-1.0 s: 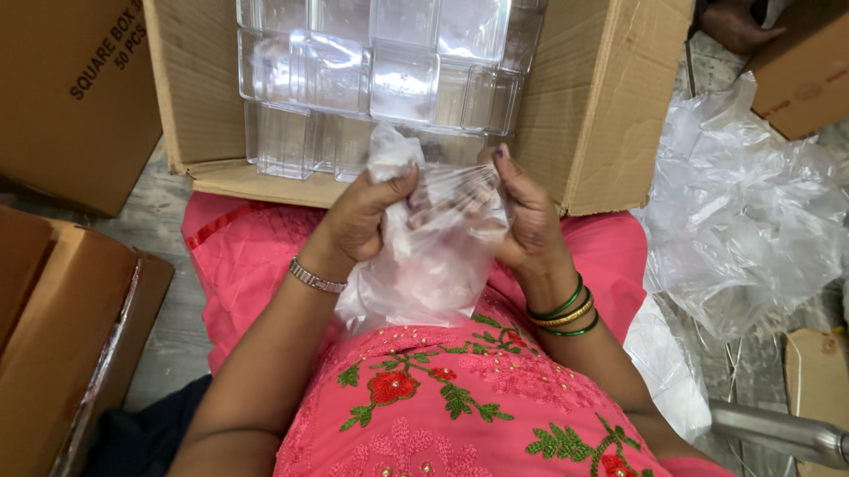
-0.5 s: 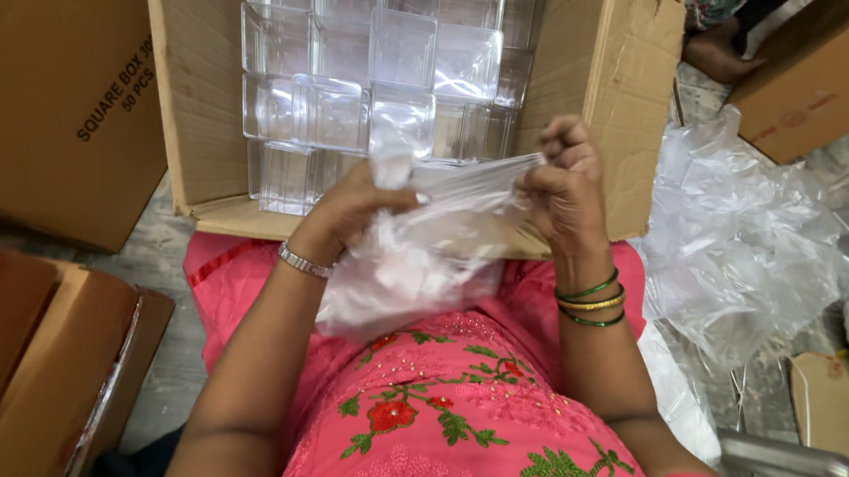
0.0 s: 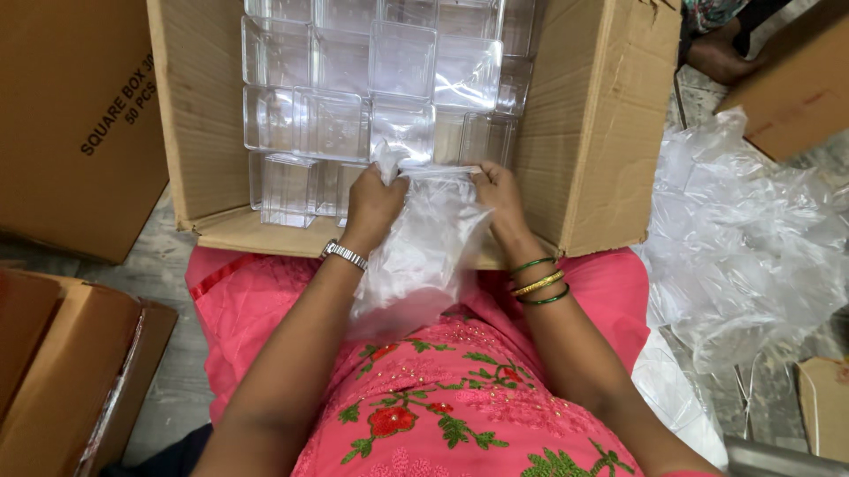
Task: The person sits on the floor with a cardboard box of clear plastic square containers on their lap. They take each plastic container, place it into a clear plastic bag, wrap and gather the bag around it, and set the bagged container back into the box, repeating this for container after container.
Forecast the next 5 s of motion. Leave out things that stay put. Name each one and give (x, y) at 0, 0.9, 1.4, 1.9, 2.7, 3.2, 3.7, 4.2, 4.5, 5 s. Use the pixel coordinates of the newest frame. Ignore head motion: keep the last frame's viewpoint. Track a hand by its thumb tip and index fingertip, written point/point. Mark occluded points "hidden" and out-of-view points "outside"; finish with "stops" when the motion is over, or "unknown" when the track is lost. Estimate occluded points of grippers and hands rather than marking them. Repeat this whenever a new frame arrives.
crumpled clear plastic bag with white wad: (395, 252) (417, 307) (412, 304) (419, 304) (415, 306) (410, 306) (439, 332) (405, 329) (409, 327) (412, 325)
thin clear plastic bag: (438, 225) (510, 359) (678, 320) (696, 249) hidden hidden hidden hidden hidden hidden
clear square plastic container: hidden hidden hidden hidden (453, 212) (453, 212) (551, 312) (494, 255) (494, 250) (496, 240)
white stack of flat plastic bags: (677, 395) (677, 395) (677, 395) (677, 395) (676, 404) (662, 408) (705, 451) (661, 399) (650, 399) (667, 408)
left hand: (407, 178)/(400, 175) (474, 233)/(464, 236) (453, 227)/(450, 240) (464, 227)/(463, 239) (461, 230)/(457, 239) (460, 230)/(452, 244) (536, 310)/(543, 299) (466, 246)/(487, 252) (466, 243)/(486, 252) (468, 231)/(487, 246)
right hand: (471, 169)/(458, 167) (538, 309)/(494, 284) (707, 325)/(699, 320) (700, 244)/(705, 259) (622, 381)/(662, 348) (680, 360)/(704, 352) (589, 349)/(607, 282) (635, 427)/(675, 404) (683, 395)/(680, 408) (604, 448)/(636, 435)

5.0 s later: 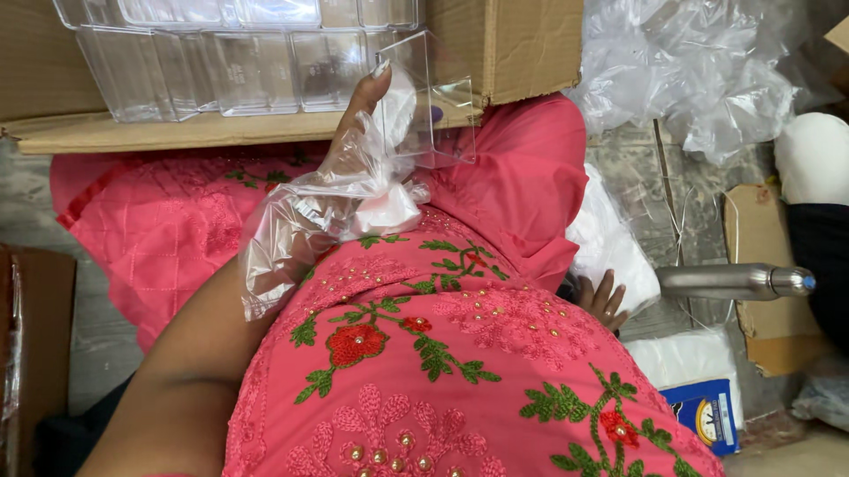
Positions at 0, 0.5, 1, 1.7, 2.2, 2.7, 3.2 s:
crumpled clear plastic bag with white wad: (342, 199) (340, 200) (342, 201) (342, 202) (338, 203) (334, 207) (281, 154)
clear square plastic container: (427, 103) (423, 97) (424, 101) (418, 105) (413, 101) (411, 99) (308, 16)
white stack of flat plastic bags: (610, 245) (610, 245) (610, 245) (610, 245) (629, 230) (631, 210) (620, 246)
left hand: (380, 72)/(409, 96) (371, 66)/(400, 77) (381, 72)/(413, 89) (378, 77)/(402, 86) (369, 70)/(405, 90) (361, 64)/(397, 84) outside
right hand: (559, 295)/(586, 278) (690, 227)/(694, 221) (716, 273)/(710, 275) (571, 241)/(599, 231) (558, 243)/(570, 228) (595, 215)/(638, 176) (611, 268)/(614, 253)

